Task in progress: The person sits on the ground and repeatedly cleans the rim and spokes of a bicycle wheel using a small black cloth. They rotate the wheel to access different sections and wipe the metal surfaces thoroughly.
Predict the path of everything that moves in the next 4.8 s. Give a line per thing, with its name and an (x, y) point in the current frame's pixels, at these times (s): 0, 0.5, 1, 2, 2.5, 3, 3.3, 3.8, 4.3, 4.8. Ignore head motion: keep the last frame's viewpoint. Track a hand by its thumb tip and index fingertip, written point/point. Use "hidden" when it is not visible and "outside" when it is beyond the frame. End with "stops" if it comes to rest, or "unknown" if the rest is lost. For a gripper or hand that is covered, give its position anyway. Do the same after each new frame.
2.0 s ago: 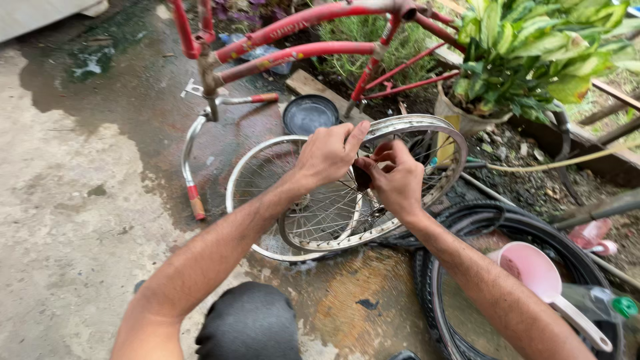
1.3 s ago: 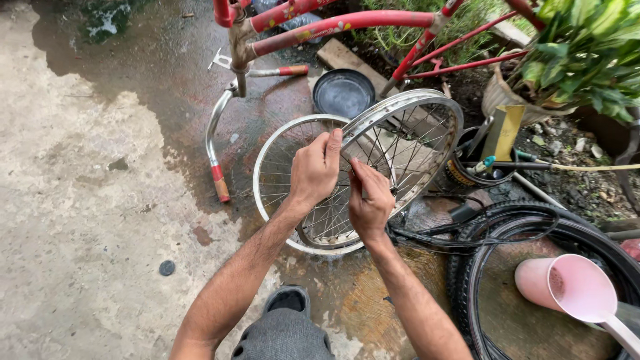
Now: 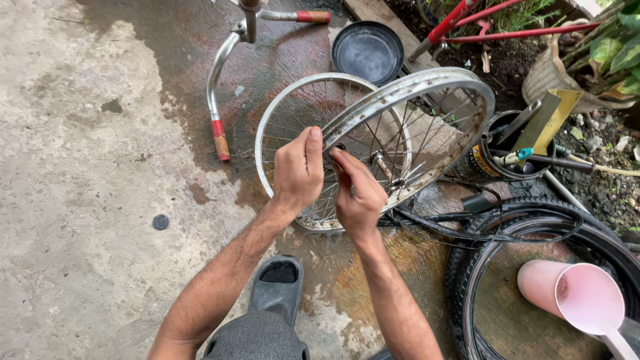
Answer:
rusty silver bicycle wheel: (392, 153) (388, 155) (389, 162) (417, 168) (431, 180) (433, 175) (427, 169) (423, 162) (421, 162) (415, 158)
small black cloth: (338, 153) (335, 156) (335, 158) (358, 165) (368, 165) (374, 154) (380, 173) hidden hidden hidden
left hand: (314, 130)/(319, 152) (315, 131)/(320, 151) (320, 129)/(323, 148) (350, 129)/(345, 143) (367, 143)/(361, 151) (372, 127)/(366, 142) (360, 123)/(354, 138) (355, 123)/(352, 139) (359, 129)/(356, 146) (354, 123)/(352, 142)
right hand: (338, 163)/(336, 152) (337, 164)/(338, 151) (341, 168)/(341, 154) (363, 166)/(361, 152) (374, 164)/(366, 157) (379, 157)/(371, 149) (388, 172)/(381, 163) (374, 168)/(375, 150) (375, 174)/(376, 155) (377, 176)/(380, 157)

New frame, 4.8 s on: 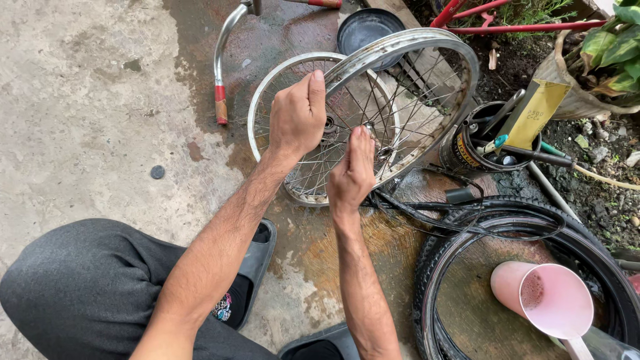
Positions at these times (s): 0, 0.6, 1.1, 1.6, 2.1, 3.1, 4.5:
rusty silver bicycle wheel: (382, 118) (392, 116) (389, 117) (391, 120) (394, 122) (391, 123) (398, 123)
small black cloth: hidden hidden hidden (345, 117) (348, 117) (353, 134) (366, 127)
left hand: (319, 73)/(323, 97) (329, 73)/(333, 97) (331, 74)/(334, 92) (332, 73)/(333, 96) (335, 77)/(338, 95) (331, 81)/(334, 103) (348, 74)/(350, 93)
right hand: (351, 141)/(355, 120) (346, 138)/(351, 119) (346, 123)/(348, 104) (351, 123)/(348, 108) (352, 112)/(346, 105) (356, 132)/(352, 118) (366, 132)/(366, 115)

